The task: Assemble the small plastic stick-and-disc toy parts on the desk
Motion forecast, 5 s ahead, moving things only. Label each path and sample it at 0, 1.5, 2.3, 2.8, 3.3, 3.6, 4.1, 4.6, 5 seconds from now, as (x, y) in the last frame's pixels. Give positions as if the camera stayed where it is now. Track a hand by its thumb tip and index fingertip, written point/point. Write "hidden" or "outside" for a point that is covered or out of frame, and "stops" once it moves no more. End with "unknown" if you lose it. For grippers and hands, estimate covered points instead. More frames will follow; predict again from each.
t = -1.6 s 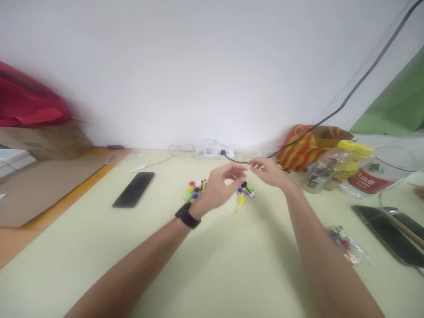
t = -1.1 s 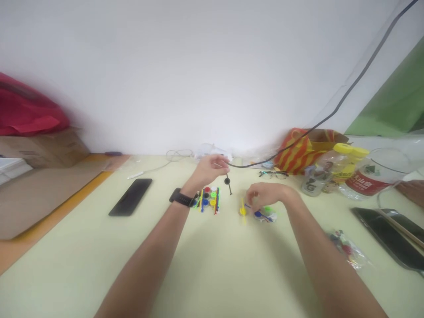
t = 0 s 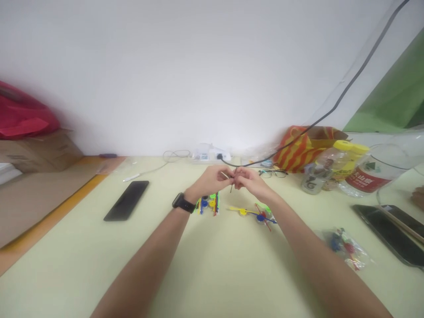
black plastic disc: (233, 179) hidden (227, 191) stops
black plastic stick: (233, 182) (249, 195) stops
yellow plastic disc: (243, 212) (239, 179) (234, 191) stops
yellow plastic stick: (239, 211) (240, 175) (249, 189) stops
blue plastic disc: (260, 217) (260, 217) (263, 216) (242, 177) (236, 178) (236, 179) (237, 206) (233, 203) (230, 201)
blue plastic stick: (265, 220) (265, 220) (256, 211) (244, 180) (237, 179) (242, 182) (247, 194) stops
left hand: (236, 182)/(236, 181) (241, 184)/(243, 179) (234, 194)/(236, 191) (243, 180)/(243, 172) (238, 183)/(237, 180) (237, 187)/(235, 184) (237, 212)/(239, 211) (228, 199)/(230, 191) (230, 197)/(232, 188)
right hand: (237, 181)/(235, 178) (241, 182)/(240, 180) (263, 218)/(259, 215) (238, 176)/(242, 178) (238, 183)/(236, 176) (238, 182)/(234, 179) (255, 199)/(252, 193) (269, 214)/(260, 205) (264, 206)/(256, 199)

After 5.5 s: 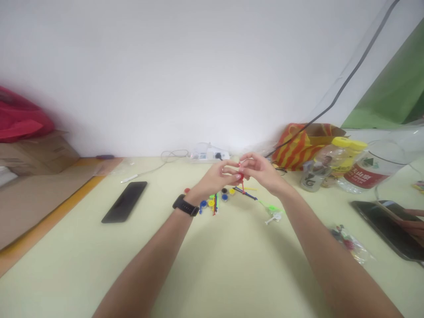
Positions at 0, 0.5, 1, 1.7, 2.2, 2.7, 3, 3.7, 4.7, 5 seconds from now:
red plastic disc: (241, 177) (238, 176) (234, 185) (234, 191) (233, 197) stops
red plastic stick: (242, 181) (238, 179) (241, 169) (255, 192) stops
green plastic disc: (272, 208) (272, 208) (272, 208) (273, 206) (251, 179) (241, 174) (237, 176) (250, 214) (231, 207) (225, 205)
green plastic stick: (266, 207) (266, 207) (266, 207) (268, 205) (249, 178) (241, 168) (238, 171) (253, 187) (251, 195) (251, 195)
white plastic disc: (277, 216) (277, 216) (277, 216) (277, 216) (277, 216) (277, 216) (277, 216) (277, 216) (278, 216) (261, 198)
white plastic stick: (271, 220) (271, 220) (271, 220) (271, 220) (271, 220) (271, 220) (271, 220) (271, 220) (272, 213) (263, 201)
left hand: (245, 178)/(242, 169) (243, 177)/(241, 174) (242, 188)/(237, 188) (235, 199)/(237, 195) (239, 179)/(240, 181) (243, 177)/(243, 175) (241, 180)/(239, 177) (250, 220)/(252, 219) (229, 209)/(229, 209) (238, 197)/(237, 195)
right hand: (239, 170)/(241, 164) (239, 177)/(238, 173) (244, 176)/(238, 176) (272, 213)/(273, 207) (249, 188)/(253, 184) (240, 176)/(242, 173) (240, 179)/(240, 175) (253, 193)/(254, 188) (281, 221)/(273, 214) (265, 202)/(259, 198)

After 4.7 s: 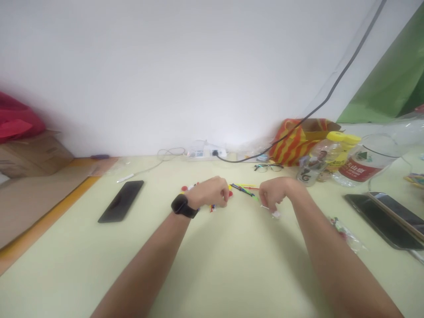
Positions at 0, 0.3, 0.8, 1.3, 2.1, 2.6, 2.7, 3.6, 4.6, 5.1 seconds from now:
black plastic stick: (242, 191) (242, 191) (242, 191) (242, 191) (242, 196) (241, 199) (241, 200) (230, 198) stops
yellow plastic stick: (244, 185) (244, 185) (244, 185) (242, 186) (240, 187) (239, 189) (242, 196) (231, 197) stops
blue plastic stick: (242, 189) (242, 189) (242, 189) (242, 189) (242, 196) (242, 199) (242, 200) (231, 199) stops
red plastic stick: (250, 187) (250, 187) (250, 187) hidden hidden hidden (245, 199) (233, 201) stops
green plastic stick: (248, 192) (248, 192) (248, 192) (248, 192) (246, 197) (244, 200) (244, 200) (231, 202) stops
white plastic disc: (274, 211) (256, 194) (237, 170) (235, 182) (232, 203) (230, 201) (229, 200) (223, 200) stops
white plastic stick: (268, 208) (259, 197) (237, 165) (238, 179) (242, 192) (245, 200) (245, 201) hidden hidden hidden
left hand: (225, 206)/(225, 206) (235, 194)/(233, 192) (239, 171)/(240, 171) (239, 197)/(237, 195) (230, 206)/(231, 207) (232, 203)/(233, 200) (232, 201)/(233, 195) (221, 192)/(225, 192) (207, 199)/(211, 185) (209, 198)/(213, 182)
right hand: (277, 216)/(270, 209) (261, 198)/(255, 194) (237, 173)/(235, 169) (239, 181)/(233, 180) (234, 190)/(241, 187) (237, 193)/(237, 188) (236, 193)/(235, 188) (233, 194)/(228, 189) (215, 202)/(216, 186) (242, 199)/(239, 186)

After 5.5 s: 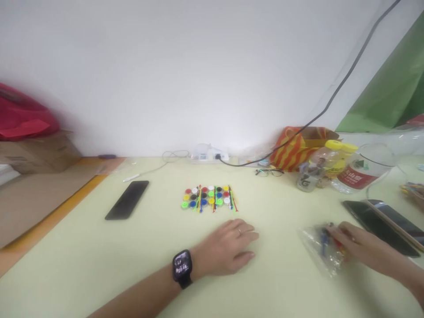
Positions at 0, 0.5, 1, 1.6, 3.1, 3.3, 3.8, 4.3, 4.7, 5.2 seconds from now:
clear plastic parts bag: (298, 212) (268, 188) (260, 178) (266, 159) (259, 142) (261, 144) hidden hidden hidden hidden
black plastic disc: hidden hidden (254, 183) (249, 192) (251, 184) (246, 182) (233, 172) (239, 179) (242, 179) (247, 177)
black plastic stick: hidden hidden (254, 186) (247, 188) (254, 188) (250, 186) (238, 174) (243, 184) (245, 184) (249, 179)
green plastic disc: hidden hidden (259, 183) (261, 210) stops
blue plastic disc: hidden hidden hidden hidden (258, 197) (258, 197) (251, 197) (287, 206) stops
blue plastic stick: hidden hidden hidden hidden (263, 196) (263, 196) (251, 199) (294, 205) stops
red stick with disc: hidden hidden (260, 195) (259, 215) stops
yellow stick with disc: hidden hidden (262, 196) (271, 208) stops
left hand: (253, 257)/(261, 239) (255, 212)/(255, 186) (238, 180)/(238, 176) (249, 191)/(250, 180) (249, 177)/(249, 175) (244, 174)/(244, 173) (228, 165)/(230, 162) (239, 172)/(239, 167) (243, 172)/(241, 166) (248, 182)/(250, 180)

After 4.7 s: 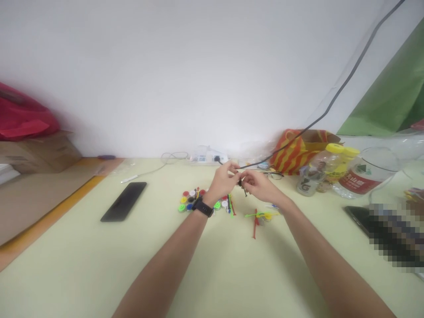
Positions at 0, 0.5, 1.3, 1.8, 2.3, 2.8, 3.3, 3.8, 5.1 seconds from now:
black plastic disc: (240, 183) (245, 180) (238, 192) (239, 192) hidden hidden hidden hidden hidden
black plastic stick: (243, 188) (246, 183) (253, 190) (257, 197) stops
green plastic disc: (260, 215) (260, 215) hidden hidden (269, 213) (265, 203) (250, 178) (249, 179) (249, 195)
green plastic stick: (252, 216) (252, 216) hidden hidden (263, 212) (260, 198) (252, 177) (251, 172) hidden
white plastic disc: (278, 206) (278, 206) (278, 206) (278, 206) (278, 206) (278, 206) (278, 206) (278, 206) (265, 176)
white plastic stick: (271, 207) (271, 207) hidden hidden hidden hidden hidden hidden (262, 171)
red stick with disc: (256, 223) (256, 223) (270, 225) (272, 222) (278, 221) stops
left hand: (241, 175)/(239, 169) (246, 186)/(248, 183) (241, 197)/(244, 195) (239, 196)/(242, 196) (251, 198)/(250, 197) (251, 194)/(251, 193) (254, 183)/(259, 179) (251, 184)/(256, 181) (255, 184)/(256, 177)
right hand: (243, 186)/(241, 182) (247, 183)/(246, 182) (264, 218)/(261, 219) (273, 215)/(267, 213) (278, 211)/(272, 211) (268, 207)/(270, 205) (251, 177)/(252, 176) (251, 183)/(249, 177) (265, 173)/(264, 172)

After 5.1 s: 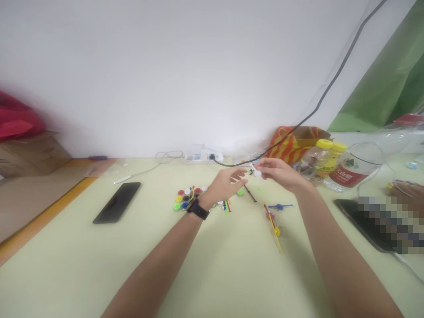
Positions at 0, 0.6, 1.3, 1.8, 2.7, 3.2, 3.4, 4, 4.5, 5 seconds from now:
white plastic disc: (257, 172) (241, 172) (240, 181) (243, 207) hidden hidden hidden hidden hidden hidden
white plastic stick: (255, 168) (241, 166) (245, 176) (257, 191) (256, 199) (256, 199) hidden hidden hidden hidden
blue plastic disc: (279, 207) (279, 207) (279, 207) (279, 207) (279, 207) (279, 207) (279, 206) (248, 172) (244, 172) (243, 200)
blue plastic stick: (284, 206) (284, 206) (284, 206) (284, 206) (284, 206) (284, 206) (285, 206) (251, 170) (243, 168) (255, 192)
left hand: (248, 181)/(249, 174) (244, 174)/(243, 170) (243, 191)/(241, 189) (243, 211)/(245, 208) (240, 197)/(238, 191) (238, 198)/(242, 189) (241, 201)/(245, 195) (250, 180)/(252, 172) (247, 182)/(247, 180) (250, 209)/(249, 204)
right hand: (257, 170)/(257, 169) (243, 175)/(242, 171) (246, 184)/(245, 183) (257, 184)/(258, 182) (245, 187)/(250, 183) (275, 212)/(276, 208) (286, 210)/(281, 204) (248, 178)/(243, 175) (246, 178)/(242, 175) (263, 200)/(266, 200)

